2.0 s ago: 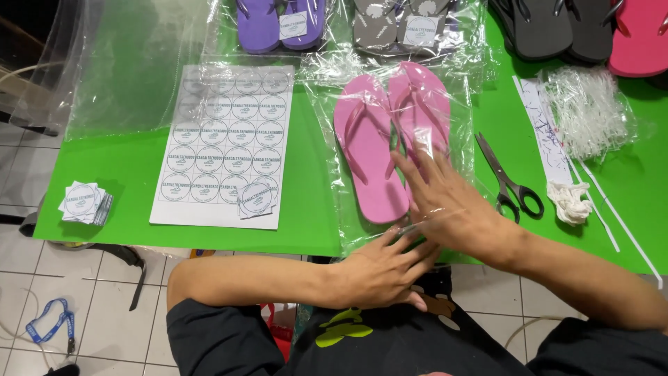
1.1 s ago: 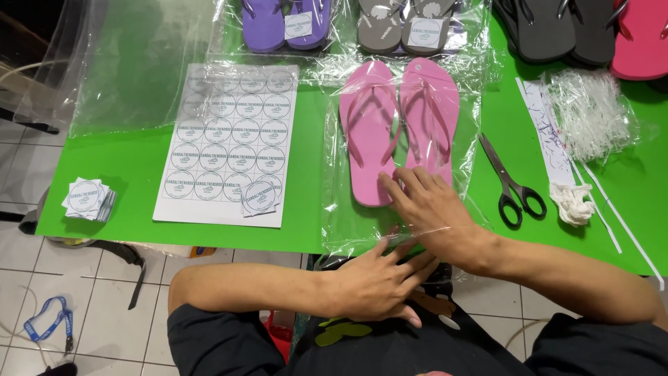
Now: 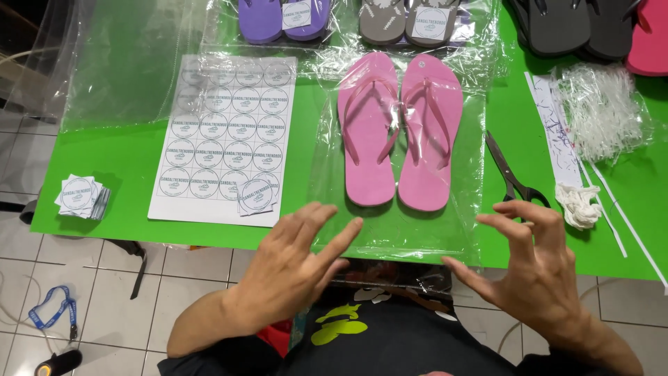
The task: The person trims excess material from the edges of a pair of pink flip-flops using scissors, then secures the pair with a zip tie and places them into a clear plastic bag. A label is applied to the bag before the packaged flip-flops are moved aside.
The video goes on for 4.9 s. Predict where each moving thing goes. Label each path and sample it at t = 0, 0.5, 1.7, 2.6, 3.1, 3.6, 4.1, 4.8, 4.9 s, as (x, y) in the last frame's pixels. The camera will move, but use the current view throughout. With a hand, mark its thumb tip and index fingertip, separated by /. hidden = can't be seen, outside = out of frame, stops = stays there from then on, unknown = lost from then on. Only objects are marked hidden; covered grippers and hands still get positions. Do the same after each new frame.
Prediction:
clear plastic bag: (399, 172) (399, 172) (399, 172) (399, 172) (405, 177) (413, 173) (409, 174) (396, 176) (397, 174)
square paper logo label: (256, 194) (256, 194) (255, 187) (252, 204) (427, 260) (439, 198) (435, 188) (426, 197) (426, 197)
left hand: (346, 263)/(357, 220) (338, 256)/(373, 234) (250, 207)/(249, 192) (228, 221)/(241, 215) (405, 281)/(404, 278) (437, 223)/(428, 211) (449, 244)/(423, 199) (377, 327)/(384, 295) (341, 314)/(358, 235)
right hand: (446, 266)/(487, 212) (504, 147)/(517, 121) (496, 115)/(521, 72) (490, 134)/(513, 99) (448, 227)/(450, 225) (447, 229)/(450, 229) (451, 240)/(449, 243) (457, 280)/(447, 274) (453, 325)/(453, 277)

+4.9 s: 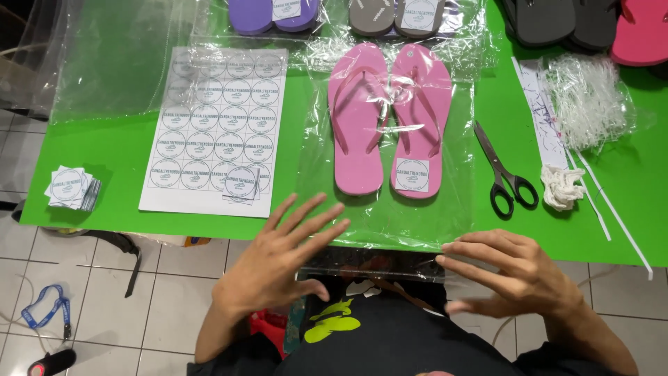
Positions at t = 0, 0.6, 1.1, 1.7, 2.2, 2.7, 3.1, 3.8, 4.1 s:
left hand: (333, 301)/(348, 221) (314, 257)/(315, 240) (309, 240)/(307, 238) (307, 230)/(304, 202) (307, 248)/(320, 226) (378, 253)/(375, 231) (325, 251)/(323, 226) (347, 162)/(338, 105) (317, 99)/(320, 80)
right hand: (442, 310)/(442, 262) (460, 262)/(461, 254) (467, 256)/(468, 235) (474, 239)/(476, 228) (474, 247)/(477, 232) (421, 235)/(413, 226) (468, 241)/(461, 227) (429, 159)/(436, 108) (460, 109)/(471, 82)

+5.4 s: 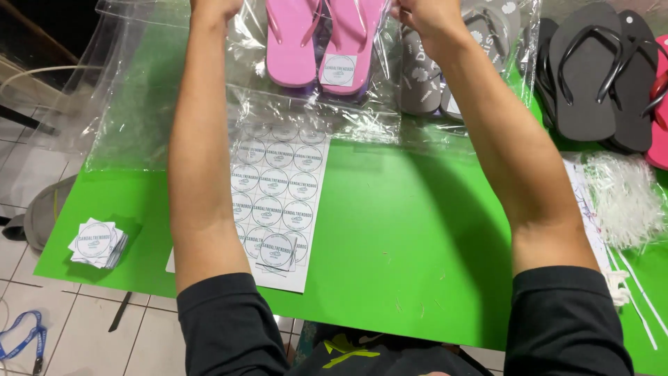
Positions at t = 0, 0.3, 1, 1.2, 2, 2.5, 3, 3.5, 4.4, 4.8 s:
pink flip-flop (left foot): (293, 23) (299, 35) (310, 73) stops
pink flip-flop (right foot): (352, 29) (352, 35) (358, 77) stops
clear plastic bag: (316, 54) (322, 59) (312, 120) stops
black-handled scissors: (546, 264) (546, 264) (546, 264) (546, 264) (546, 264) (546, 264) (546, 264) (543, 267) (565, 305) (560, 314)
right hand: (401, 2)/outside (381, 14)/(391, 5) outside outside unknown

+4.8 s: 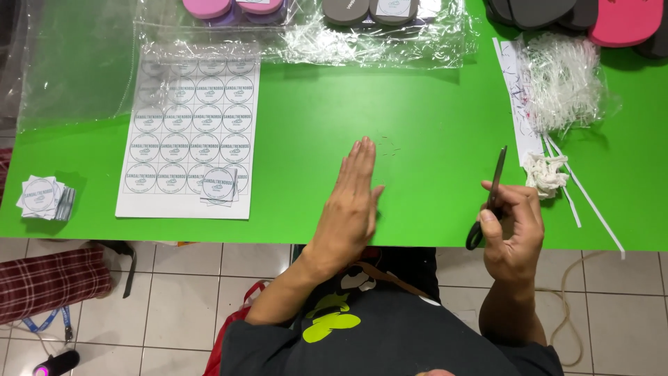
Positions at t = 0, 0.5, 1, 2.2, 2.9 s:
black-handled scissors: (492, 201) (368, 183) (273, 159) (270, 163) (279, 162)
left hand: (378, 189)/(373, 145) (364, 216)/(364, 179) (293, 185)/(286, 170) (286, 185)/(283, 175) (294, 186)/(290, 176)
right hand: (486, 209)/(489, 186) (367, 192)/(369, 168) (374, 221)/(371, 173) (349, 220)/(347, 165) (407, 155)/(444, 99)

